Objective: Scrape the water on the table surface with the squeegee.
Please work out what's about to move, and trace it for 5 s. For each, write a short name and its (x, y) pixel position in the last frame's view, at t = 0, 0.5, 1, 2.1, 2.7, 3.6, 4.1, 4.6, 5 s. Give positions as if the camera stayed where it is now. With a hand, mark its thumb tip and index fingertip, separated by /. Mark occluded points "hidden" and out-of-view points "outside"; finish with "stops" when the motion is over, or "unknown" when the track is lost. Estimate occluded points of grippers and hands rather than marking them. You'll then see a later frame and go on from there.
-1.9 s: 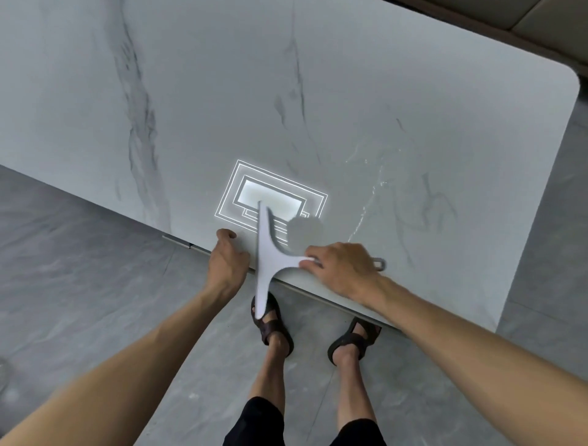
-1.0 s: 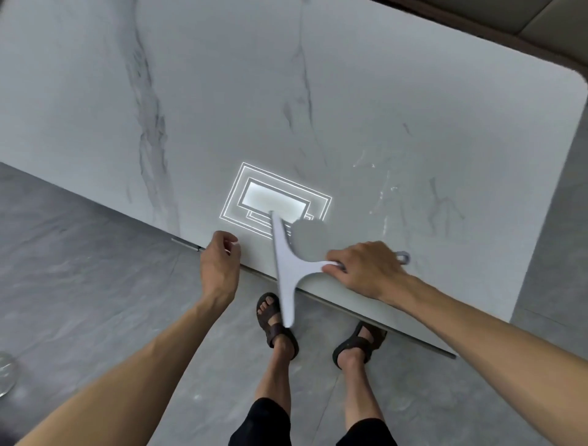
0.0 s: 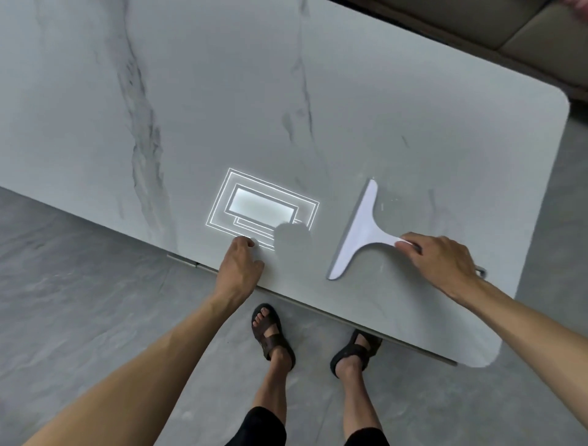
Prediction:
white squeegee with gray handle: (383, 237) (349, 308) (467, 278) (475, 262) (303, 286) (490, 153) (449, 74) (526, 122) (528, 116)
left hand: (260, 262)/(255, 244) (304, 291)/(301, 274) (351, 295)/(351, 281) (339, 274)/(346, 281) (263, 252)/(257, 241) (373, 189)/(356, 154) (369, 183)/(354, 154) (380, 174)/(367, 154) (408, 185)/(400, 155)
right hand: (407, 243)/(406, 247) (362, 309)/(364, 305) (486, 278)/(483, 279) (495, 265)/(493, 266) (314, 279)/(316, 278) (512, 154)/(511, 166) (464, 90)/(455, 76) (540, 128)/(531, 119) (535, 141)/(529, 129)

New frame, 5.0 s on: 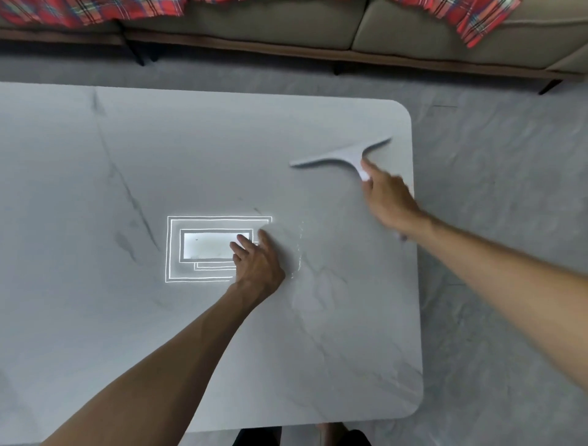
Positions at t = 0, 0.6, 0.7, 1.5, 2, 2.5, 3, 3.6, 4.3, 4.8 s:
white squeegee with gray handle: (356, 160) (402, 108) (399, 122) (368, 147) (312, 254) (260, 177) (248, 280) (374, 288) (354, 371) (391, 394)
left hand: (270, 265)/(256, 231) (277, 259)/(256, 227) (276, 258)/(255, 226) (248, 266)/(250, 243) (201, 322)/(201, 299) (188, 346)/(183, 325) (197, 375)/(190, 352) (303, 406)/(283, 381) (310, 427)/(292, 397) (316, 428)/(301, 395)
right hand: (370, 187)/(365, 169) (411, 124)/(399, 122) (406, 137)/(399, 135) (369, 160)/(369, 158) (338, 274)/(325, 250) (267, 189)/(265, 178) (281, 291)/(262, 271) (395, 299)/(374, 278) (372, 367)/(351, 355) (411, 396)/(386, 379)

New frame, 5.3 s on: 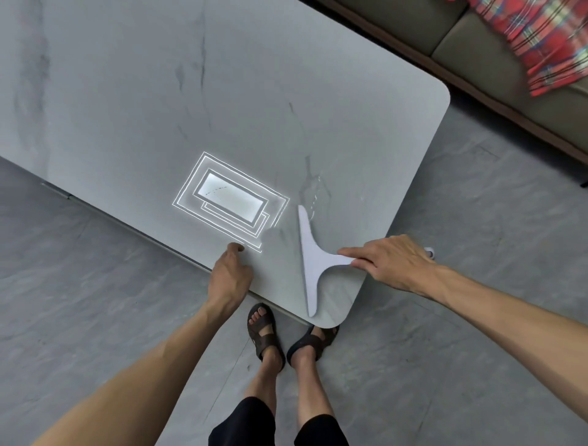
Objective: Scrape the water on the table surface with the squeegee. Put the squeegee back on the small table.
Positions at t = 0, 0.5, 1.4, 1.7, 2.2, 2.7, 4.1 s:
white squeegee with gray handle: (334, 259) (187, 218) (447, 157) (489, 228) outside hidden outside
left hand: (242, 268)/(240, 248) (186, 257)/(174, 237) (304, 288)/(293, 268) (331, 315)/(310, 294) outside outside outside
right hand: (350, 259)/(335, 247) (224, 213)/(219, 208) (401, 153)/(393, 154) (418, 200)/(410, 206) (452, 372)/(446, 379) outside outside

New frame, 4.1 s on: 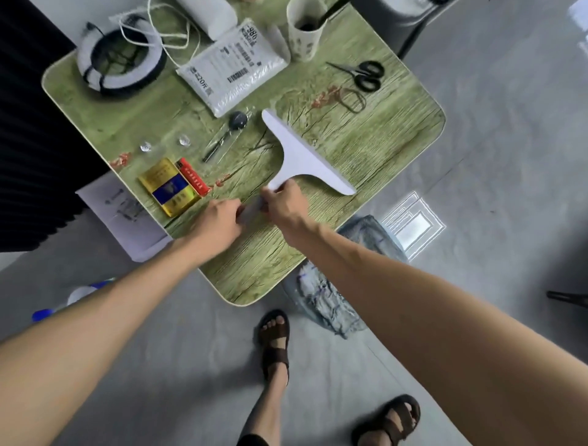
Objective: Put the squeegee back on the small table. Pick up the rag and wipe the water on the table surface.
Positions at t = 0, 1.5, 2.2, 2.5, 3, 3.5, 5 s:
white squeegee with gray handle: (288, 171) outside hidden hidden hidden hidden hidden
gray rag: (338, 283) outside outside outside outside outside outside
left hand: (242, 220)/(238, 218) outside outside outside outside outside outside
right hand: (266, 189)/(269, 193) outside outside outside outside outside outside

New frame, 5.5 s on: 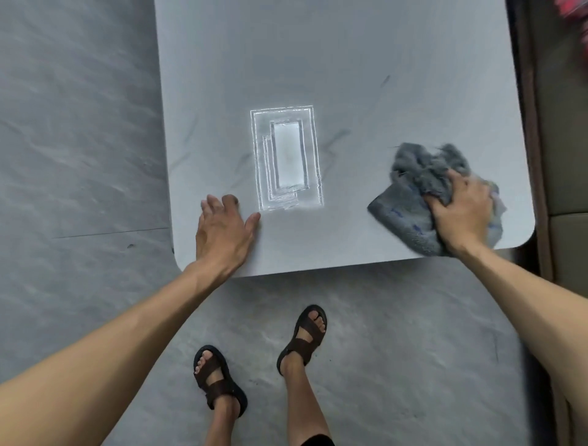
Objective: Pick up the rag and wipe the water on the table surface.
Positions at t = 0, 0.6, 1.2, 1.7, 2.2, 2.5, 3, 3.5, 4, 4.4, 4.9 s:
gray rag: (434, 200) (272, 222) (419, 218) (388, 179) (393, 142) (373, 113) (253, 237) (452, 205) (344, 223) (480, 217) (352, 230)
left hand: (254, 212)/(232, 205) (182, 209)/(172, 204) (290, 226)/(275, 203) (225, 182)/(214, 168) (216, 194)/(216, 180) (206, 196)/(210, 182) (174, 229)/(162, 218) (230, 241)/(226, 222) (275, 248)/(272, 228) (294, 247)/(291, 226) (234, 293)/(228, 272)
right hand: (426, 194)/(445, 172) (239, 223)/(252, 193) (408, 218)/(411, 189) (359, 163)/(377, 148) (381, 137)/(383, 109) (347, 99)/(367, 84) (252, 273)/(230, 248) (446, 198)/(475, 198) (323, 228)/(318, 193) (490, 208)/(517, 198) (339, 225)/(370, 220)

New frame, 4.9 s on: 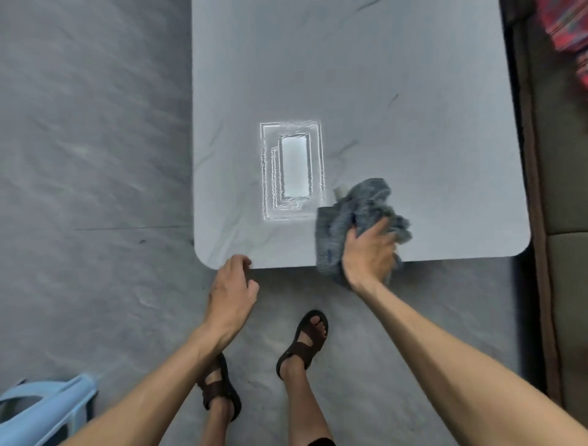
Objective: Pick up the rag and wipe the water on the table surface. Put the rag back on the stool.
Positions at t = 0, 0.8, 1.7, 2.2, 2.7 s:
gray rag: (360, 230) (34, 376) outside outside outside
left hand: (249, 282)/(244, 263) outside outside outside outside
right hand: (348, 224)/(377, 222) (78, 360)/(113, 344) outside outside outside

